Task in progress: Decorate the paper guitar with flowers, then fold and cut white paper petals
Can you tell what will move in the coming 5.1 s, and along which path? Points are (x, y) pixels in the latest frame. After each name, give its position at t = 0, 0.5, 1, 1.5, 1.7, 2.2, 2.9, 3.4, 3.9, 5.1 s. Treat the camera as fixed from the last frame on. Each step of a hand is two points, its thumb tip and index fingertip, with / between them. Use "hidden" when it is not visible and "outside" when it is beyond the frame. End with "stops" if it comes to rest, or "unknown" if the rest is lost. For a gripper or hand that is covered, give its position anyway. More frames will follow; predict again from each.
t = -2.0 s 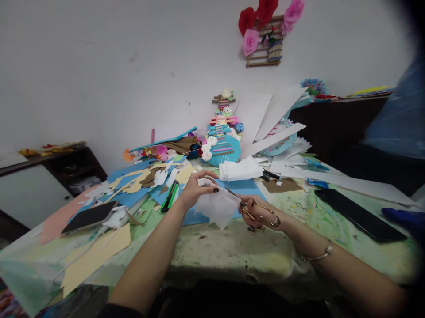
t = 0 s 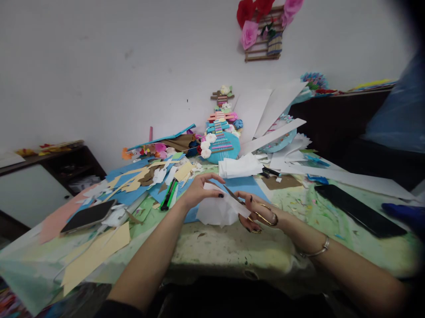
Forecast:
left hand: (224, 195)/(223, 183) (223, 195)/(223, 183) (223, 195)/(224, 183) (222, 194)/(223, 181) (220, 189)/(219, 177) (221, 192)/(222, 180) (223, 196)/(224, 182) (224, 197)/(225, 183) (225, 197)/(226, 184) (230, 204)/(233, 186)
right hand: (247, 196)/(230, 203) (246, 198)/(231, 205) (246, 205)/(235, 205) (244, 199)/(234, 202) (246, 197)/(236, 202) (243, 200)/(233, 201) (239, 201)/(233, 203) (240, 197)/(232, 202) (242, 195)/(232, 202) (238, 202)/(231, 202)

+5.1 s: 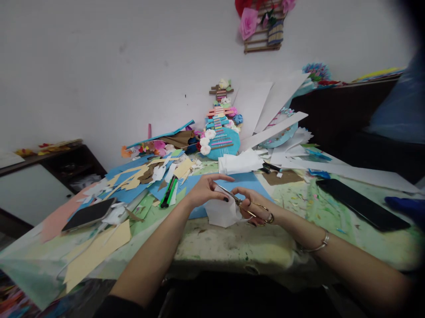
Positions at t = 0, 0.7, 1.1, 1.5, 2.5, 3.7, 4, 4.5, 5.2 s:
gold-handled scissors: (241, 204) (243, 198) (244, 192) (244, 191) hidden (288, 167) (279, 169) (276, 167) (268, 177)
white paper sheet: (221, 209) (223, 210) (221, 207) (217, 208) (202, 189) (211, 182) stops
white paper sheet: hidden hidden hidden hidden hidden (243, 161) (245, 161) (256, 188) (246, 197)
short white paper strip: (239, 215) (239, 212) (237, 200) (239, 199) hidden (278, 190) hidden hidden hidden
left hand: (230, 200)/(233, 182) (232, 200)/(234, 182) (229, 191)/(230, 178) (228, 188)/(226, 175) (198, 181)/(200, 179) (232, 172)/(234, 172) (237, 168)/(236, 170) (257, 182)/(252, 170) (245, 171)/(239, 175)
right hand: (238, 198)/(231, 198) (236, 197)/(233, 195) (238, 196)/(235, 188) (237, 202)/(236, 192) unknown

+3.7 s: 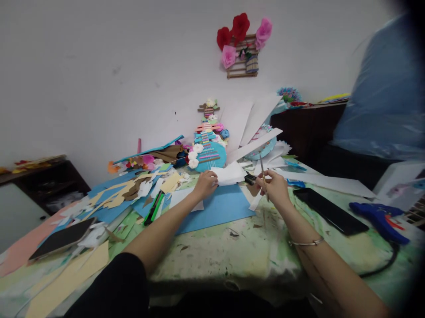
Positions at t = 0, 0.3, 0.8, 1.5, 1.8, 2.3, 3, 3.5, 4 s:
gold-handled scissors: (264, 178) (256, 181) (252, 180) (244, 189) (243, 189) (240, 193) (235, 205) stops
white paper sheet: (227, 174) (228, 174) (235, 200) (225, 210) (216, 216) (211, 211) (207, 198) (211, 200) (213, 202)
left hand: (217, 185)/(219, 185) (221, 181)/(220, 183) (236, 194)/(231, 183) (223, 185)/(220, 188) (214, 188)/(210, 189) (208, 192)/(210, 191) (202, 184)/(197, 179) (209, 190)/(210, 187) (212, 200)/(216, 190)
right hand: (255, 178)/(258, 179) (244, 179)/(250, 181) (240, 190)/(248, 186) (236, 198)/(240, 194) (234, 200)/(239, 193) (231, 203)/(236, 196) (244, 208)/(233, 221) (240, 206)/(229, 220) (235, 208)/(227, 221)

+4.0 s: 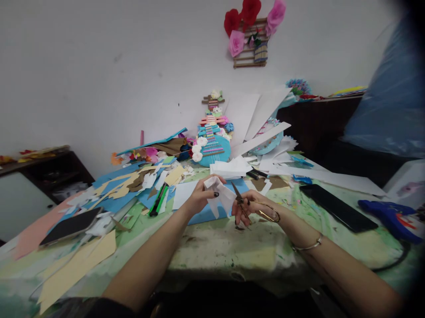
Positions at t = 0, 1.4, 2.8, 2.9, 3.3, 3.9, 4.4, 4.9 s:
left hand: (219, 193)/(223, 183) (227, 194)/(219, 187) (225, 196)/(218, 187) (225, 196)/(218, 187) (224, 196)/(218, 185) (215, 187)/(213, 176) (220, 192)/(217, 179) (221, 193)/(218, 180)

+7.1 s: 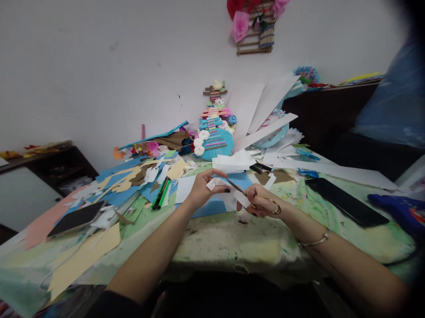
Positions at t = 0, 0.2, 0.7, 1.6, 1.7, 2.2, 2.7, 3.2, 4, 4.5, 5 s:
white paper sheet: (224, 197) (225, 197) (225, 198) (219, 196) (219, 197) (219, 201) (219, 202) (218, 201) (220, 205) (218, 209) (217, 215)
long white paper strip: (242, 199) (242, 199) (241, 199) (241, 199) (242, 200) (246, 205) (246, 206) (246, 204) (247, 209) stops
left hand: (230, 190)/(226, 178) (230, 191)/(226, 178) (230, 191)/(227, 179) (221, 184)/(223, 183) (222, 186)/(223, 184) (226, 194)/(228, 191) (227, 195)/(227, 192) (226, 193)/(225, 193) (230, 198)/(231, 197) (233, 201)/(232, 203) (234, 203)/(231, 204)

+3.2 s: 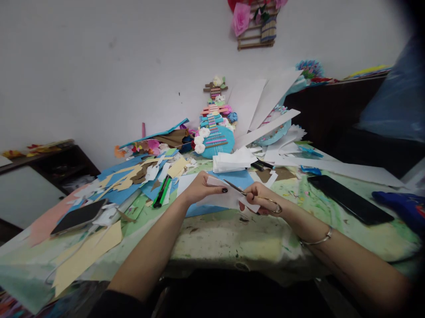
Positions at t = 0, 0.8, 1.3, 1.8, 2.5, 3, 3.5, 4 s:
gold-handled scissors: (246, 194) (244, 197) (244, 198) (244, 198) (243, 198) (256, 178) (266, 169) (264, 172)
white paper sheet: (219, 199) (220, 203) (219, 207) (218, 213) (217, 216) (216, 208) (187, 191) (196, 184)
long white paper strip: (247, 202) (248, 207) (247, 208) (246, 209) (245, 210) (254, 187) (264, 182) (263, 186)
left hand: (227, 191)/(226, 191) (231, 196)/(232, 195) (234, 199)/(233, 201) (235, 201)/(232, 202) (235, 205)/(229, 205) (219, 200)/(220, 192) (191, 178)/(195, 176) (202, 178)/(203, 172)
right hand: (245, 197)/(244, 210) (244, 199)/(240, 212) (242, 199)/(240, 212) (242, 200)/(241, 213) (241, 203)/(246, 214) (248, 188)/(250, 191) (256, 173)/(255, 176) (253, 175)/(252, 179)

